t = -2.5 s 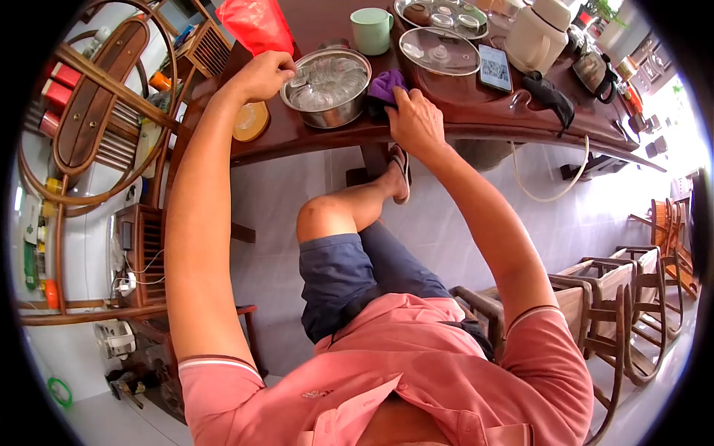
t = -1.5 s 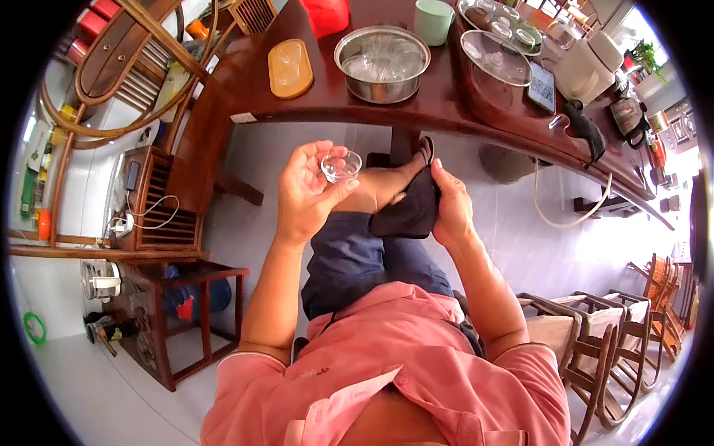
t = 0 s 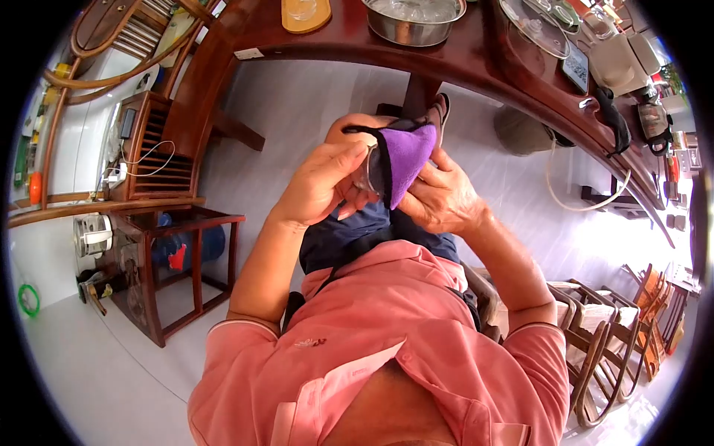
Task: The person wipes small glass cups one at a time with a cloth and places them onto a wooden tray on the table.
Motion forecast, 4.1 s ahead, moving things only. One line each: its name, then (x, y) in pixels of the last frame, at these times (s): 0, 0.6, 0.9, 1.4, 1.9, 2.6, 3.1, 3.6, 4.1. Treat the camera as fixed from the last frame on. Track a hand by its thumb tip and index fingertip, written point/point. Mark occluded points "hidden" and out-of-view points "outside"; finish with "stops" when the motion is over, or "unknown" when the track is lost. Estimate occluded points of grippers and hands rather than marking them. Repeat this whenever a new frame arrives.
purple and grey cloth: (402, 158) (395, 205) (428, 185) (410, 179) (415, 161) (410, 197) (395, 179) (403, 210) (419, 193)
small glass cup: (369, 169) (363, 160) (353, 135) (366, 121) (388, 141) hidden hidden hidden (405, 195)
left hand: (353, 143)/(381, 166) (375, 172)/(374, 124) (339, 138)/(345, 111) (337, 121)/(366, 136) (367, 151)/(387, 152) (406, 186)/(400, 187) (379, 179)/(406, 168) (418, 204)/(408, 201) (429, 210)/(418, 178)
right hand: (403, 202)/(388, 184) (424, 184)/(403, 162) (479, 170)/(435, 149) (434, 192)/(413, 166) (397, 165)/(414, 135) (420, 135)/(388, 150) (378, 206)/(391, 164) (414, 165)/(391, 165) (402, 188)/(414, 145)

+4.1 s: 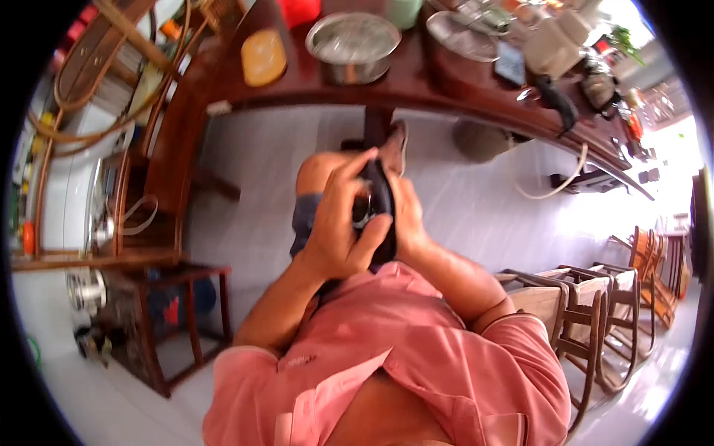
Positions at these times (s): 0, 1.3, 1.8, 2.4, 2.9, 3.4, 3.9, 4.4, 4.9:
purple and grey cloth: (380, 206) (372, 208) (348, 199) (373, 198) (376, 201) (369, 201) (368, 205) (378, 238) (375, 215)
small glass cup: (364, 205) (321, 179) (332, 175) (335, 177) (354, 188) (340, 184) (353, 198) (374, 210) (364, 195)
left hand: (385, 213)/(372, 190) (297, 160)/(342, 155) (307, 167)/(353, 154) (306, 174)/(345, 175) (350, 196)/(360, 198) (324, 186)/(346, 186) (367, 211)/(361, 208) (379, 234)/(374, 219) (361, 214)/(361, 204)
right hand: (365, 204)/(369, 167) (382, 174)/(362, 169) (344, 202)/(352, 169) (372, 197)/(376, 174) (373, 187)/(372, 176) (370, 187)/(365, 169) (376, 176)/(354, 172) (374, 200)/(354, 196) (385, 189)/(362, 181)

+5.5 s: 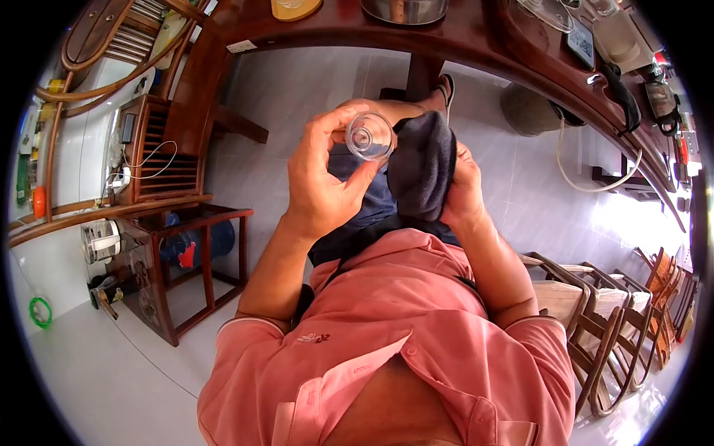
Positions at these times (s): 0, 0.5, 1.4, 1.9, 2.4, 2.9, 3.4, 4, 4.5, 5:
purple and grey cloth: (422, 167) (381, 181) (385, 202) (450, 180) (430, 154) (404, 182) (400, 185) stops
oval wooden tray: (296, 7) (296, 7) (296, 7) (296, 7) (296, 7) (296, 7) (296, 7) (296, 7) outside outside
small glass cup: (369, 136) (372, 148) (374, 170) (297, 45) outside outside outside outside outside outside
left hand: (379, 155)/(360, 116) (361, 171)/(376, 124) (376, 172)/(391, 138) (299, 59)/(286, 51) outside outside outside outside (321, 4)/outside outside
right hand: (439, 144)/(412, 135) (392, 185)/(392, 187) (396, 201)/(381, 193) (440, 171)/(419, 153) (414, 180)/(398, 162) (387, 175)/(384, 172) (380, 190)/(376, 182) (377, 186)/(370, 182) (381, 184)/(376, 175) (377, 178)/(377, 180)

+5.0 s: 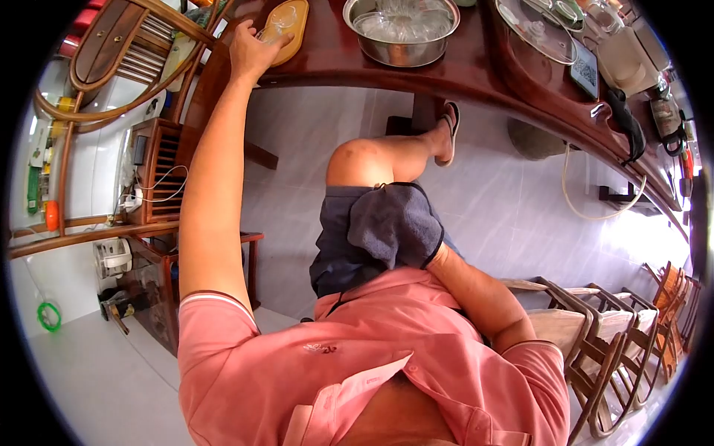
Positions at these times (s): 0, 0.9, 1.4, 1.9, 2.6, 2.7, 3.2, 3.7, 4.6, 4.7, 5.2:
purple and grey cloth: (396, 225) (395, 223) (395, 221) (396, 221) (395, 222) (395, 223) (396, 224) (399, 224) (422, 211) (414, 212) (412, 222)
small glass cup: (269, 37) hidden hidden hidden outside outside outside hidden hidden hidden hidden
small glass cup: (280, 23) (284, 19) (287, 13) (289, 8) (294, 1) (294, 1) (294, 1) hidden hidden hidden hidden
small glass cup: hidden hidden hidden hidden hidden hidden (371, 22) outside (355, 191) (364, 196) (371, 214)
left hand: (289, 36)/(249, 20) (289, 8)/outside (297, 6)/(277, 1) outside/(289, 1) outside outside (371, 17)/(364, 17) outside (375, 209)/(367, 161) (382, 213)/(373, 164) (377, 212)/(380, 186)
right hand: (377, 221)/(378, 223) (380, 214)/(372, 206) (376, 221)/(363, 211) (379, 221)/(366, 206) (378, 219)/(366, 208) (376, 219)/(364, 210) (379, 221)/(370, 216) (382, 223)/(378, 219) (392, 206)/(385, 186) (389, 219)/(380, 198) (398, 250)/(382, 223)

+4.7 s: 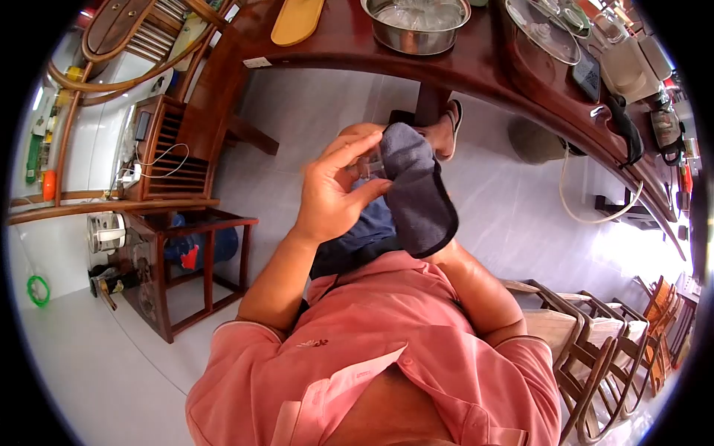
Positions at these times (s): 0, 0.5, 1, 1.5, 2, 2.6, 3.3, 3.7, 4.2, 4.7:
purple and grey cloth: (417, 190) (416, 196) (411, 197) (428, 211) (400, 208) (414, 190) (404, 178) (407, 186) (409, 186) (409, 197)
small glass cup: (370, 166) (377, 183) (378, 184) (377, 173) (387, 182) (382, 202) (379, 178) (375, 183) (381, 195) (382, 187)
left hand: (386, 185)/(382, 135) (384, 179)/(387, 157) (374, 165)/(388, 176) (384, 195)/(384, 148) (397, 202)/(397, 161) (381, 188)/(395, 194) (363, 165)/(391, 162) (378, 176)/(383, 172) (392, 182)/(386, 177) (391, 187)/(373, 181)
right hand: (392, 196)/(384, 173) (401, 223)/(387, 193) (392, 217)/(379, 194) (404, 201)/(406, 178) (387, 192)/(386, 184) (398, 202)/(400, 187) (384, 207)/(383, 179) (398, 200)/(398, 184) (408, 173)/(394, 165) (397, 208)/(394, 183)

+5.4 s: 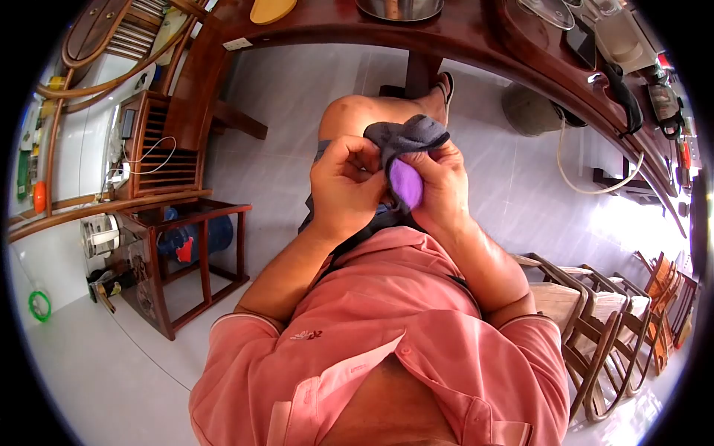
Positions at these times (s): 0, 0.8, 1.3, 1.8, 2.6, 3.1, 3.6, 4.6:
purple and grey cloth: (405, 156) (397, 163) (360, 193) (363, 185) (420, 168) (479, 130) (453, 151) (457, 150)
small glass cup: (374, 167) (370, 167) (252, 16) outside outside outside outside outside
small glass cup: hidden hidden hidden hidden hidden hidden outside (319, 9)
left hand: (395, 167)/(381, 153) (375, 155)/(383, 155) (244, 22)/(249, 19) outside outside outside outside (287, 6)/outside
right hand: (401, 147)/(403, 133) (390, 156)/(388, 136) (360, 183)/(351, 181) (365, 177)/(358, 173) (442, 154)/(419, 135) (446, 124)/(456, 110) (427, 154)/(421, 139) (425, 141)/(423, 123)

